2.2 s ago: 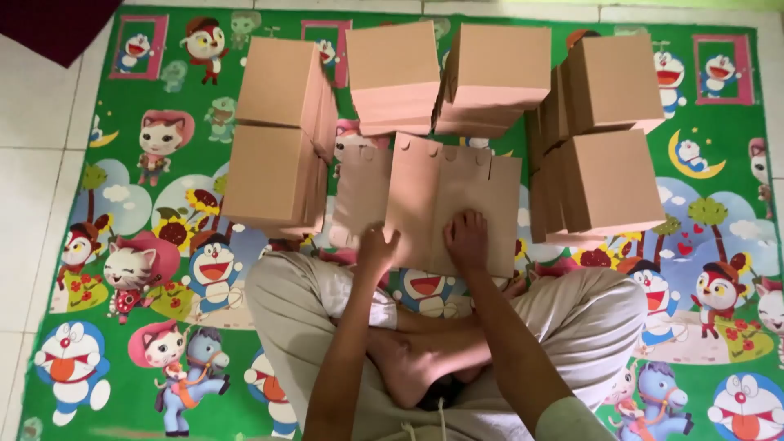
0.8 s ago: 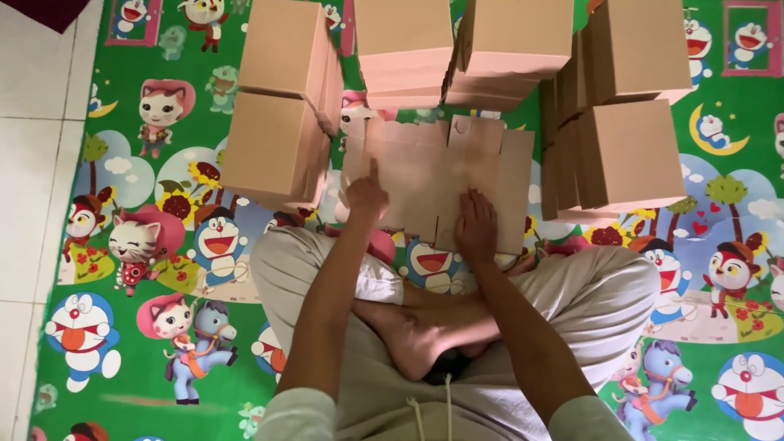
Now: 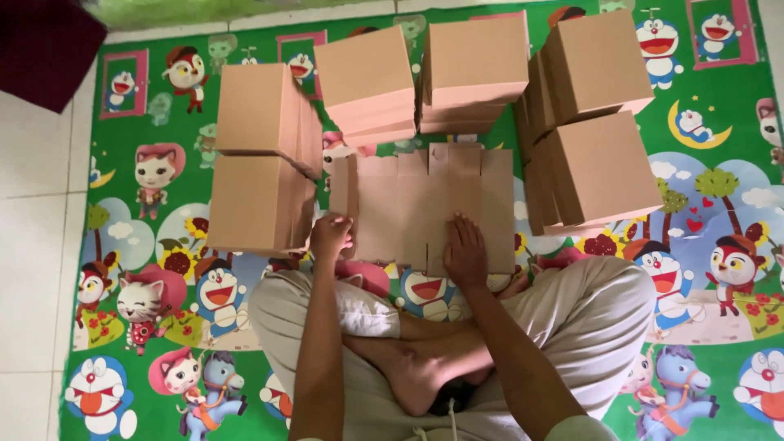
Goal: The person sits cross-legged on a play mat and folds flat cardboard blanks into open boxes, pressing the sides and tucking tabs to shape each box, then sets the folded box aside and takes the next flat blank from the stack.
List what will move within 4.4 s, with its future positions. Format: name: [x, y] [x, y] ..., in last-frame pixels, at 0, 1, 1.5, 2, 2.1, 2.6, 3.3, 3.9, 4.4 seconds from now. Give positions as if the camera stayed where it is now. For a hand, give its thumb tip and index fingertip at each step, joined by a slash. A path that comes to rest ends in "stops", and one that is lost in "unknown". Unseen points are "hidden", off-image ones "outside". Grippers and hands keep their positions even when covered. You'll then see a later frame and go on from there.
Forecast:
brown die-cut cardboard box blank: [414, 208] [427, 211] [431, 214] [431, 210] [431, 211] [439, 208] [421, 212] [414, 201] [409, 215]
left hand: [352, 219]/[345, 218] [400, 234]/[379, 203] [436, 239]/[430, 207] [430, 204]/[415, 191] [428, 208]/[414, 182] [438, 259]/[431, 231] [364, 247]/[366, 237] [349, 250]/[370, 239] [386, 240]/[410, 235]
right hand: [451, 242]/[447, 222] [448, 247]/[443, 226] [443, 247]/[446, 225] [446, 250]/[436, 227] [446, 250]/[434, 228] [449, 240]/[442, 224] [455, 251]/[465, 220] [506, 242]/[514, 208] [484, 247]/[477, 235]

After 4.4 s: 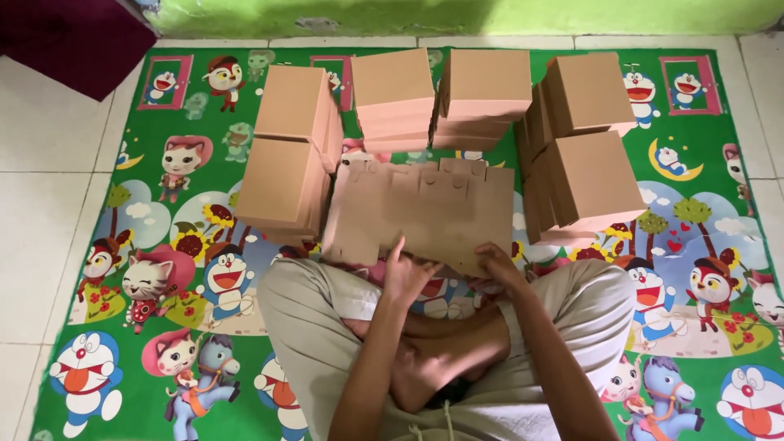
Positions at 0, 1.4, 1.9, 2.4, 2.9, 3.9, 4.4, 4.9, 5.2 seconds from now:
left hand: [400, 230]/[420, 232] [436, 241]/[432, 218] [451, 246]/[449, 223] [449, 245]/[449, 223] [438, 262]/[436, 239] [393, 253]/[390, 241] [388, 226]/[364, 202] [387, 225]/[365, 200] [393, 231]/[384, 211]
right hand: [483, 258]/[477, 247] [507, 232]/[503, 225] [459, 248]/[455, 229] [452, 242]/[454, 220] [452, 240]/[457, 222] [462, 240]/[466, 225] stops

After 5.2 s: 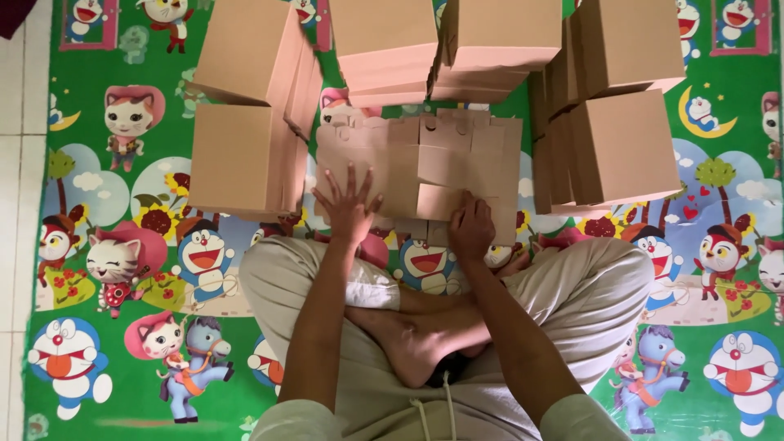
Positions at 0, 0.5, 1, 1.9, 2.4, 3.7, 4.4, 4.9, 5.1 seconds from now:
brown die-cut cardboard box blank: [418, 169] [423, 174] [417, 194] [401, 178] [396, 179] [403, 187] [398, 181] stops
left hand: [384, 196]/[372, 171] [384, 195]/[363, 172] [369, 219]/[368, 199] [431, 226]/[431, 198] [432, 217]/[420, 184] [373, 192]/[381, 149] [393, 202]/[397, 167] [411, 195]/[393, 157] [419, 193]/[404, 161]
right hand: [465, 208]/[465, 193] [470, 217]/[472, 202] [484, 216]/[488, 203] [463, 184]/[457, 134] [469, 171]/[463, 137] [477, 223]/[438, 175] [461, 184]/[429, 157] [450, 192]/[424, 155] [446, 192]/[415, 158]

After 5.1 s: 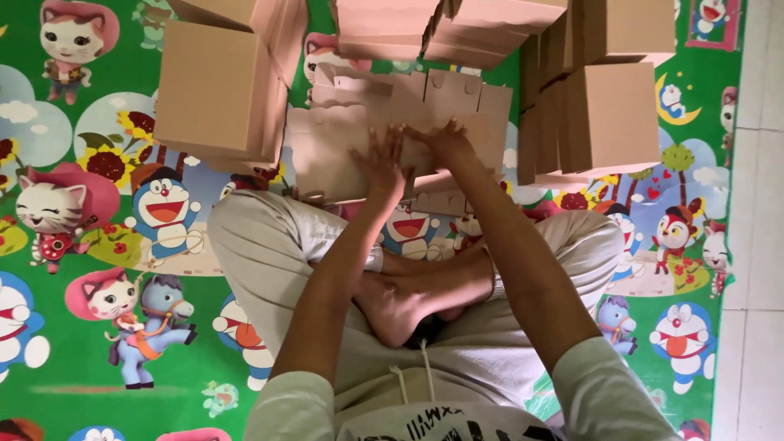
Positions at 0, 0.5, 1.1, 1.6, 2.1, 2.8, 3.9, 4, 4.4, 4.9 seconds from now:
brown die-cut cardboard box blank: [392, 153] [399, 154] [399, 163] [396, 155] [420, 149] [429, 143] [437, 193] [436, 196] [428, 192] [455, 176]
left hand: [414, 166]/[402, 132] [355, 144]/[336, 106] [382, 169]/[357, 131] [404, 181]/[376, 155] [523, 168]/[515, 156] [456, 174]/[446, 184] [499, 220]/[491, 208] [499, 221]/[493, 211] [481, 220]/[474, 206] [523, 210]/[510, 186]
right hand: [439, 168]/[410, 130] [445, 177]/[412, 131] [442, 179]/[412, 131] [433, 140]/[417, 132] [490, 171]/[508, 203] [501, 196]/[501, 207] [510, 203]/[510, 200] [517, 204]/[512, 203] [497, 225]/[497, 212] [515, 212]/[516, 210]

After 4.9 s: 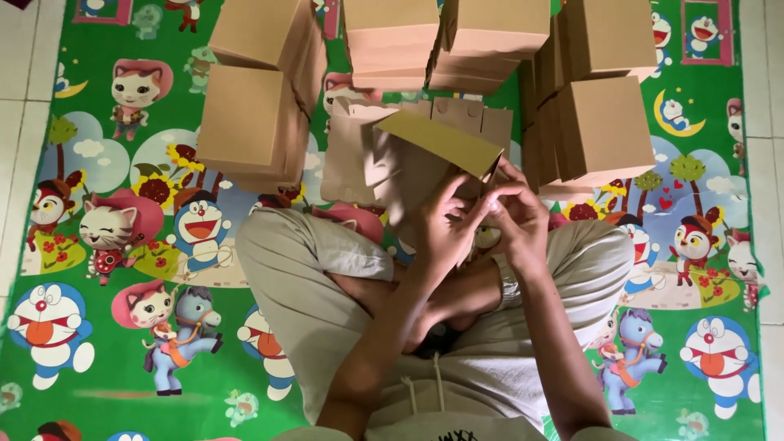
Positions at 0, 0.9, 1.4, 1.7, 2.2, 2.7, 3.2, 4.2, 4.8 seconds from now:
brown die-cut cardboard box blank: [431, 172] [470, 138] [411, 169] [409, 170] [419, 168] [415, 167] [410, 164] [426, 176] [418, 171]
left hand: [493, 196]/[480, 176] [495, 198]/[510, 196] [422, 260]/[421, 243] [464, 239]/[461, 233] [469, 236]/[457, 233] [466, 230]/[456, 225] [468, 229]/[455, 217] [453, 234]/[457, 222] [457, 166]/[446, 161]
right hand: [488, 200]/[489, 198] [487, 216]/[496, 224] [476, 202]/[486, 192] [477, 216]/[478, 220] [471, 226]/[482, 233] [464, 225]/[478, 231] [472, 220]/[476, 219] [455, 240]/[463, 234] [451, 210]/[454, 210]

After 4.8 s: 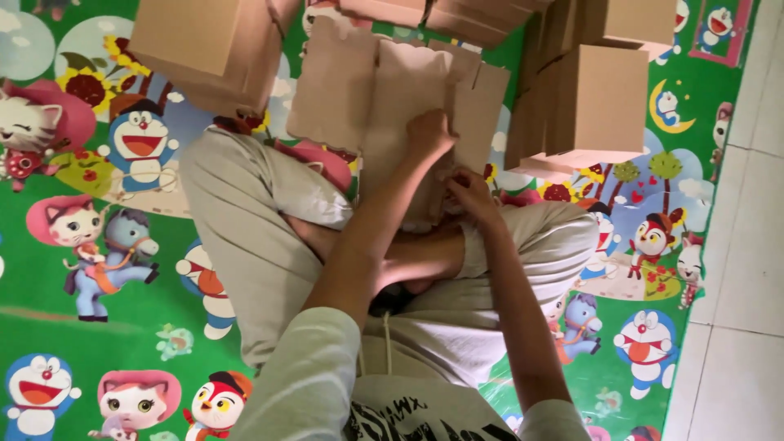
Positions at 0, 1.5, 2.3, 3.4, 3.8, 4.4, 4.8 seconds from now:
brown die-cut cardboard box blank: [410, 135] [420, 134] [433, 141] [457, 148] [462, 165] [436, 175] [432, 187]
left hand: [453, 136]/[442, 128] [444, 167]/[442, 159] [451, 205]/[445, 214] [403, 282]/[413, 268] [395, 243]/[418, 217] [433, 232]/[427, 224] [451, 219]/[457, 211]
right hand: [439, 183]/[443, 183] [451, 163]/[451, 160] [459, 172]/[466, 180] [421, 204]/[435, 162] [462, 220]/[457, 215] [483, 231]/[490, 218] [485, 202]/[484, 196]

